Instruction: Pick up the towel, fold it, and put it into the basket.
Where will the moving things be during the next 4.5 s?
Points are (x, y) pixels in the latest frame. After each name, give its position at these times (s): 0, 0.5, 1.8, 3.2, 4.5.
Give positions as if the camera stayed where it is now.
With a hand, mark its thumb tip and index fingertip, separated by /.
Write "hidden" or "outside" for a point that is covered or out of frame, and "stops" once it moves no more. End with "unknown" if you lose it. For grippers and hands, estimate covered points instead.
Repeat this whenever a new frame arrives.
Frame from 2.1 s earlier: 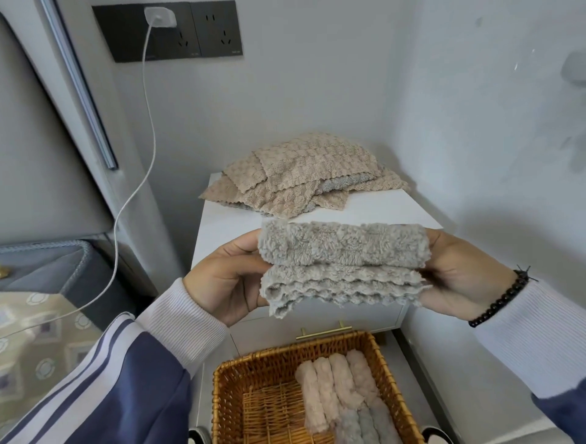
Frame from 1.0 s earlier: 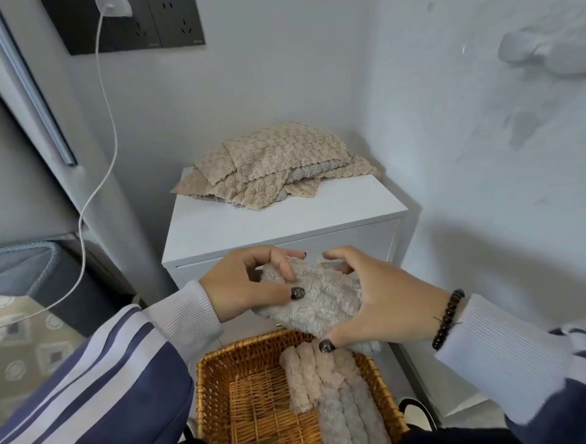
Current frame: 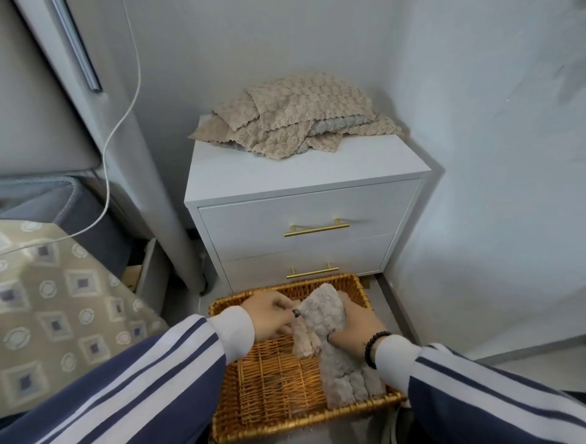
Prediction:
light gray towel: (325, 316) (299, 358) (306, 362) (313, 380) (304, 340)
left hand: (292, 314)/(295, 305) (292, 331)/(294, 342) (274, 329)/(288, 345) (287, 316)/(283, 318) (260, 164)/(266, 144)
right hand: (323, 334)/(333, 299) (294, 372)/(302, 359) (295, 394)/(294, 373) (315, 362)/(306, 358) (310, 172)/(296, 164)

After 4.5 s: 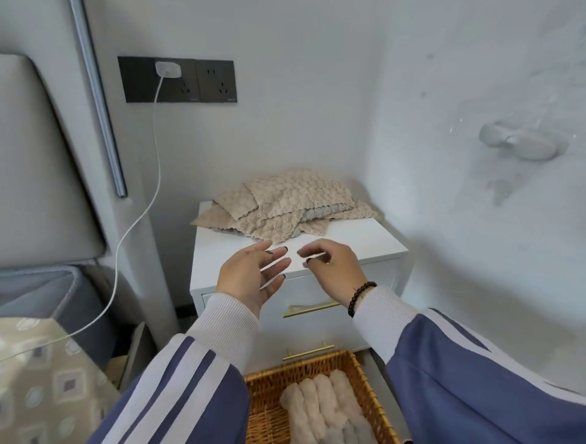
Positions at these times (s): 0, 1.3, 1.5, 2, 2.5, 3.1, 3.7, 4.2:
beige textured towel: (295, 192) (284, 196) (283, 237) (291, 289) (291, 303) (305, 318) (312, 329) (297, 281)
left hand: (268, 257)/(272, 241) (257, 255)/(266, 253) (256, 239)/(277, 256) (281, 275)/(288, 263) (268, 250)/(279, 249) (245, 268)/(245, 280) (228, 275)/(227, 289) (222, 273)/(216, 252)
right hand: (308, 259)/(297, 253) (321, 216)/(311, 210) (305, 262)/(296, 257) (345, 272)/(339, 266) (319, 287)/(317, 304) (369, 262)/(366, 256) (360, 285)/(377, 280) (370, 274)/(367, 256)

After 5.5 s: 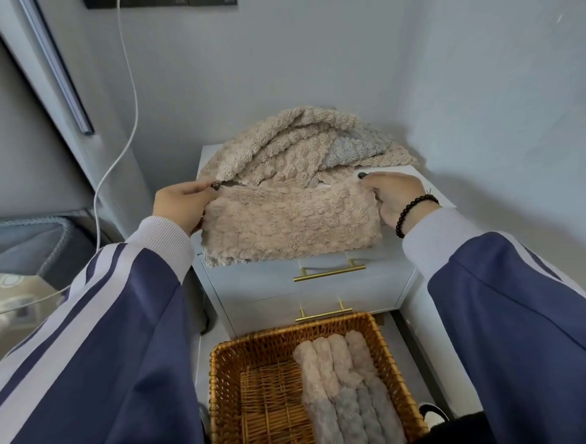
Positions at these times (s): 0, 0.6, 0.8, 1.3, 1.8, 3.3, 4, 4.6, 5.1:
beige textured towel: (291, 222) (287, 220) (287, 220) (289, 220) (282, 221) (327, 291) (308, 272) (305, 276) (296, 270)
left hand: (218, 189)/(217, 180) (221, 220)/(226, 193) (221, 227)/(226, 196) (235, 209)/(231, 194) (247, 208)/(234, 190) (234, 250)/(249, 254) (289, 233)/(314, 235) (285, 231)/(315, 235) (277, 216)/(288, 226)
right hand: (355, 186)/(363, 179) (356, 190)/(363, 180) (356, 197)/(361, 183) (356, 194)/(350, 168) (304, 204)/(316, 183) (420, 215)/(432, 213) (307, 229)/(306, 209) (317, 245)/(309, 222) (299, 271)/(273, 220)

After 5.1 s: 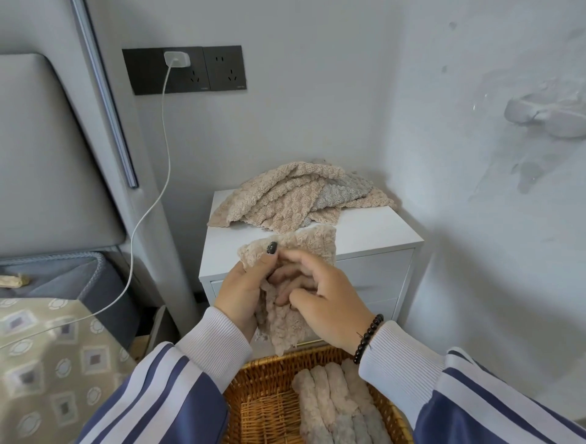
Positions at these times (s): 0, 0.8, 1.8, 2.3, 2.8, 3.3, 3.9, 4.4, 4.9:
beige textured towel: (288, 288) (291, 292) (307, 301) (306, 292) (294, 328) (289, 289) (308, 278) (328, 290) (334, 323)
left hand: (274, 248)/(283, 256) (286, 265)/(285, 252) (290, 260)/(297, 256) (278, 260)/(278, 250) (289, 298)/(291, 285) (259, 267)/(269, 261) (270, 294)/(279, 255) (263, 301)/(293, 270) (318, 347)/(311, 288)
right hand: (290, 288)/(271, 250) (299, 260)/(326, 202) (321, 263)/(339, 252) (315, 272)/(324, 255) (312, 302)/(311, 287) (313, 281)/(296, 280) (352, 290)/(327, 262) (386, 266)/(363, 270) (348, 344)/(344, 291)

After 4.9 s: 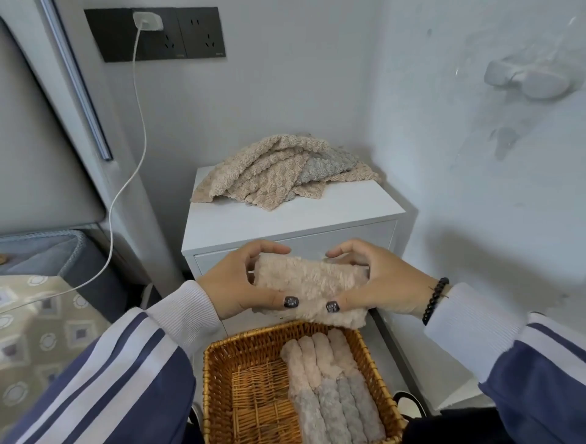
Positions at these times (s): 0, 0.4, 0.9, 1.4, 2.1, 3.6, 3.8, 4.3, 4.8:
beige textured towel: (311, 287) (297, 326) (281, 352) (260, 363) (274, 370) (275, 362) stops
left hand: (295, 309)/(291, 256) (284, 334)/(281, 300) (268, 346)/(267, 349) (255, 367)/(260, 367) (275, 360)/(272, 366) (272, 346)/(275, 349) (267, 321)/(272, 326) (244, 265)/(256, 254) (238, 215)/(250, 201)
right hand: (326, 308)/(324, 259) (307, 355)/(301, 331) (283, 367)/(286, 354) (258, 387)/(257, 389) (270, 387)/(272, 387) (310, 349)/(308, 355) (315, 320)/(314, 333) (317, 257)/(313, 265) (311, 202)/(308, 197)

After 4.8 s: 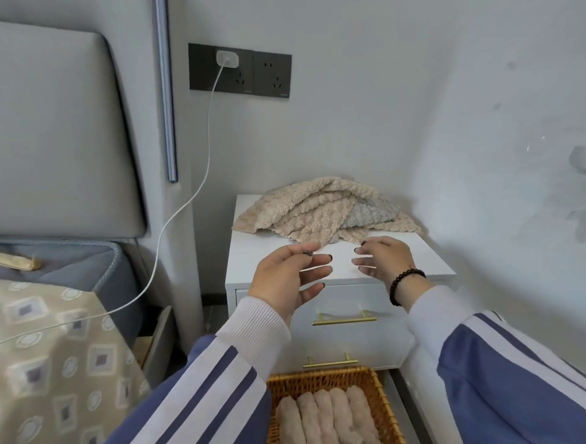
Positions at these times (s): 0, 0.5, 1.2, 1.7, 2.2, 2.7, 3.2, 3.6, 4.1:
light gray towel: (369, 214) (358, 214) (363, 200) (385, 306) (330, 352) (290, 319) (294, 302) (313, 315) (364, 355)
beige textured towel: (304, 210) (304, 210) (304, 210) (304, 210) (304, 210) (293, 239) (343, 172) (339, 198) (339, 198)
left hand: (306, 258)/(323, 247) (290, 243)/(303, 235) (327, 251)/(325, 235) (359, 297)/(365, 287) (323, 274)/(334, 274) (287, 251)/(289, 261) (283, 236)/(286, 246) (319, 250)/(325, 243) (353, 335)/(337, 312)
right hand: (364, 250)/(361, 244) (358, 228)/(359, 205) (381, 184)/(382, 185) (399, 283)/(436, 295) (378, 281)/(371, 269) (310, 259)/(315, 253) (371, 155)/(366, 154) (319, 224)/(310, 225) (384, 296)/(388, 300)

